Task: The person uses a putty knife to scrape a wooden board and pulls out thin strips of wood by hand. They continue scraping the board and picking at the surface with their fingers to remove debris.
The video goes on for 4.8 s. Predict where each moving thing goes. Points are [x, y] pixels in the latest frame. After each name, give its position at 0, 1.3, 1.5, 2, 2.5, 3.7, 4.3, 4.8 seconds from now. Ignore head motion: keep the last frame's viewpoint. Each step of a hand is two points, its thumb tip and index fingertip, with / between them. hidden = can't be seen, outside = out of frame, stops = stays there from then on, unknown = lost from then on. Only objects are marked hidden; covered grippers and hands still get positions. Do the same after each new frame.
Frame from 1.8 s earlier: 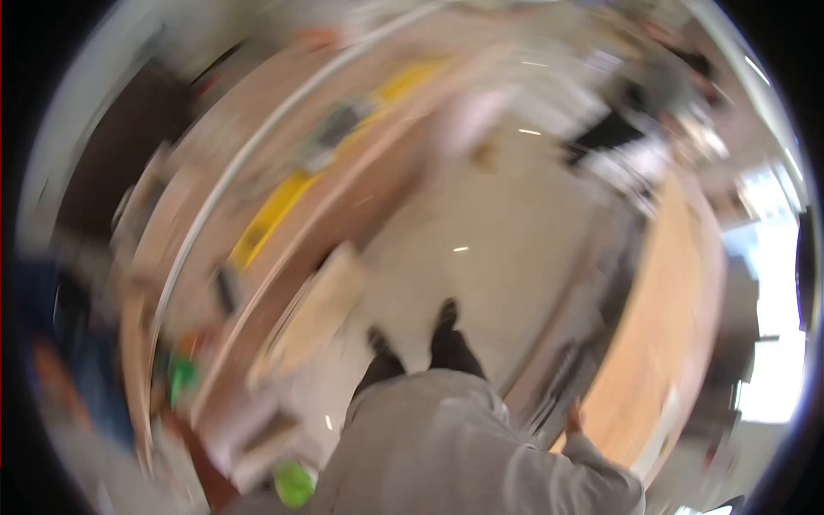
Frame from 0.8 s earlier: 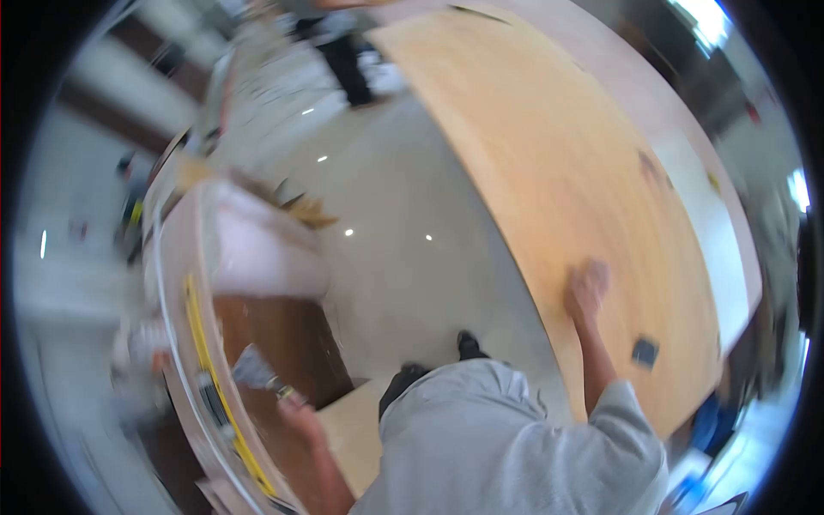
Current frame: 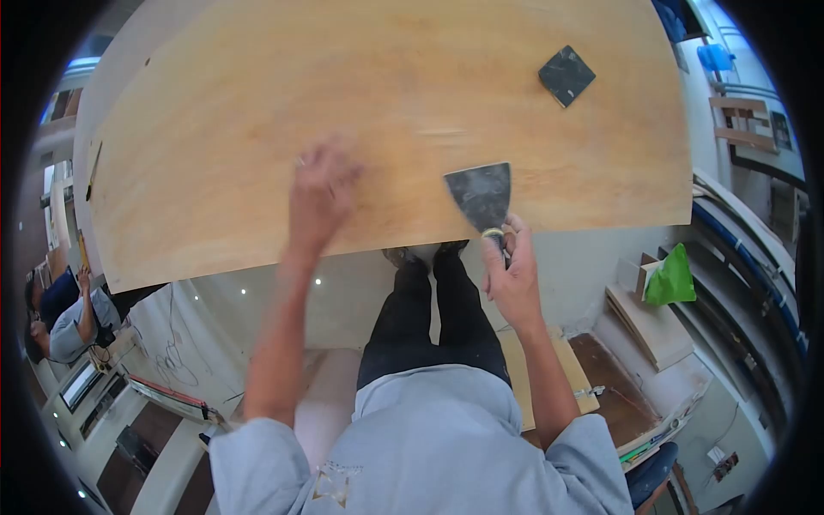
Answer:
putty knife with black and yellow handle: [487, 216] [464, 196] [464, 193] [471, 197] [466, 192] [470, 205] [489, 186] [414, 104]
left hand: [357, 167]/[354, 143] [336, 105]/[323, 77] stops
right hand: [488, 240]/[494, 223] [478, 224]/[478, 183] [481, 217]/[479, 176] [483, 224]/[484, 183] [475, 220]/[486, 177] [440, 216]/[463, 220] [475, 207]/[507, 181] [425, 139]/[437, 102]

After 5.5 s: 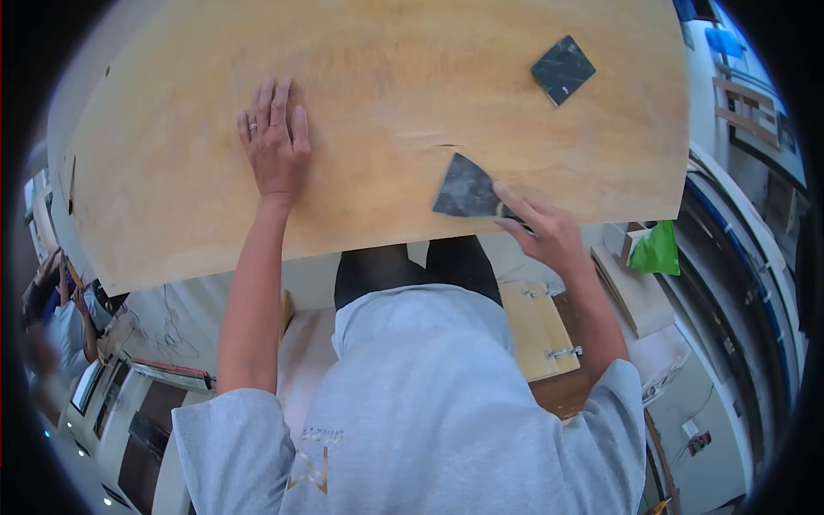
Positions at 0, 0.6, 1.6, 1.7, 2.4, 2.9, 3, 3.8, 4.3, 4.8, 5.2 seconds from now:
putty knife with black and yellow handle: [483, 201] [466, 191] [396, 190] [399, 188] [401, 203] [345, 196] [340, 198] [334, 200] [344, 198] [336, 191] [322, 224]
left hand: [298, 108]/[286, 78] [298, 110]/[287, 81] [275, 113]/[273, 86] [275, 114]/[274, 89] [278, 131]/[278, 99] [266, 137]/[265, 108] [262, 137]/[260, 109] [323, 197]/[324, 206] [220, 195]/[198, 181] stops
right hand: [504, 220]/[500, 183] [484, 209]/[481, 175] [386, 222]/[415, 181] [396, 217]/[427, 175] [408, 232]/[427, 194] [340, 223]/[379, 188] [325, 225]/[374, 192] [315, 274]/[314, 225] [345, 273]/[346, 264] [319, 274]/[320, 267] [312, 307]/[308, 295]

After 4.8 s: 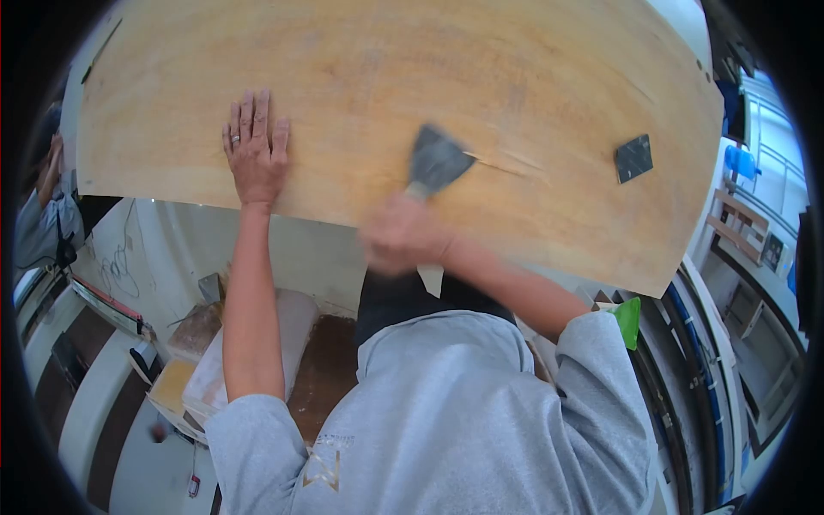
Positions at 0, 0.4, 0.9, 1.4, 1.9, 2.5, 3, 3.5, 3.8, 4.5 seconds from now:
putty knife with black and yellow handle: [429, 175] [401, 202] [405, 210] [434, 150] [465, 188] [450, 195] [462, 182] [501, 175] [499, 175] [467, 209]
wide strip of wood veneer: [496, 162] [496, 162] [496, 162] [496, 162] [496, 162] [496, 162] [496, 162] [496, 162] [501, 159] [524, 165]
right hand: [371, 252]/[380, 245] [354, 285]/[358, 270] [375, 288]/[375, 275] [388, 222]/[392, 212] [424, 257]/[430, 249] [394, 272]/[403, 258] [402, 239]/[410, 232] [431, 219]/[441, 216] [425, 218]/[435, 214] [410, 251]/[420, 246]

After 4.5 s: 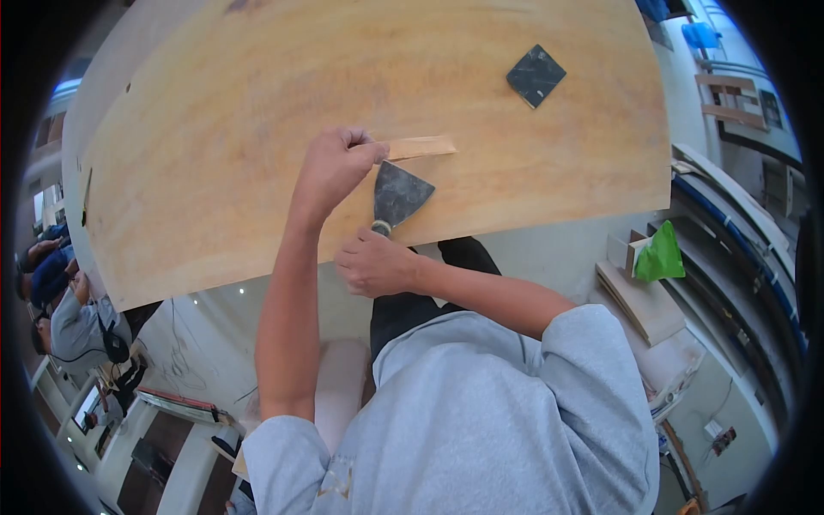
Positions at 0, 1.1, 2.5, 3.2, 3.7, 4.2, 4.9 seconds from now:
putty knife with black and yellow handle: [391, 210] [473, 186] [405, 175] [388, 183] [390, 177] [390, 176] [397, 168]
wide strip of wood veneer: [406, 148] [229, 230] hidden hidden hidden hidden hidden
left hand: [382, 151]/[370, 164] [234, 262]/[243, 259] [342, 269]/[337, 263] [344, 276]/[341, 274] [347, 273]/[345, 270] [343, 264]/[341, 257] [358, 271]/[352, 265]
right hand: [357, 266]/[362, 259] [469, 190]/[472, 174] [429, 205]/[421, 170] [411, 207]/[403, 174] [416, 200]/[405, 167] [409, 201]/[403, 171] [425, 184]/[408, 157]

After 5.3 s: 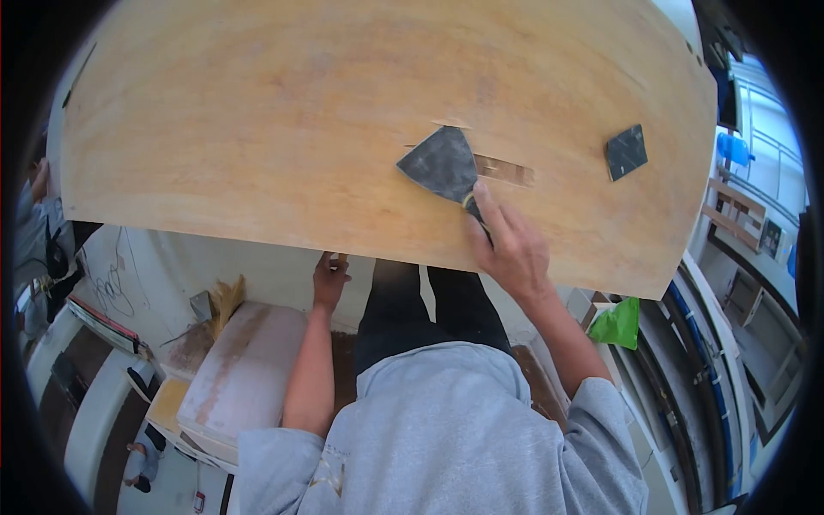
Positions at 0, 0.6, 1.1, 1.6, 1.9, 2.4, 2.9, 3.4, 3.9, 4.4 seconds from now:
putty knife with black and yellow handle: [456, 183] [421, 177] [457, 201] [468, 187] [443, 187] [474, 176] [478, 181] [475, 184] [497, 165] [513, 159]
left hand: [345, 263]/[337, 246] [353, 250]/[349, 243] [346, 220]/[345, 203] [343, 305]/[358, 283] [313, 214]/[330, 198] [414, 141]/[437, 108] [431, 134]/[445, 104] [436, 129]/[451, 102] [440, 122]/[455, 99] [441, 133]/[462, 105]
right hand: [474, 222]/[480, 182] [420, 224]/[442, 186] [475, 242]/[487, 203] [443, 223]/[471, 187] [409, 205]/[445, 182] [444, 207]/[469, 180] [453, 219]/[478, 190] [441, 207]/[475, 188] [454, 180]/[491, 171] [481, 179]/[510, 163]

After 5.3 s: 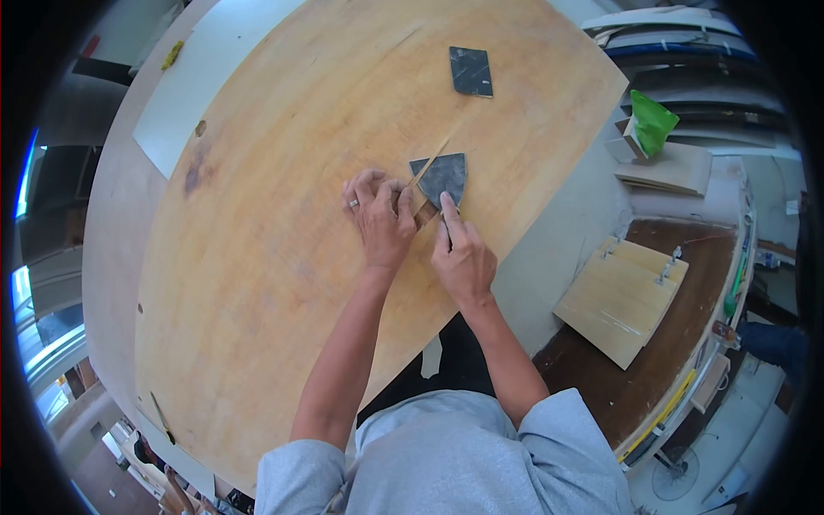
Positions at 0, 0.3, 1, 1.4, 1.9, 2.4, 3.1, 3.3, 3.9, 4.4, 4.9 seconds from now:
putty knife with black and yellow handle: [444, 196] [462, 153] [528, 161] [562, 133] [561, 127] [494, 135] [453, 195] [454, 183] [452, 145] [445, 277] [446, 185]
long thin sliver of wood: [421, 171] [420, 175] [414, 184] [414, 184] [414, 184] [414, 184] [414, 184] [398, 204] [375, 274] [373, 450] hidden
left hand: [407, 193]/[400, 189] [406, 189]/[401, 185] [399, 183]/[379, 163] [468, 118]/[473, 105] [461, 119]/[466, 108] [377, 52]/[373, 53] [436, 358]/[425, 355] [411, 222]/[385, 204] [372, 249]/[363, 242] [373, 412]/[355, 420] [442, 379]/[422, 402]
right hand: [445, 228]/[447, 197] [468, 185]/[467, 155] [544, 186]/[543, 153] [576, 156]/[574, 126] [578, 150]/[572, 120] [522, 151]/[504, 124] [488, 192]/[460, 175] [489, 184]/[461, 168] [484, 138]/[456, 134] [471, 253]/[443, 262] [480, 171]/[448, 167]

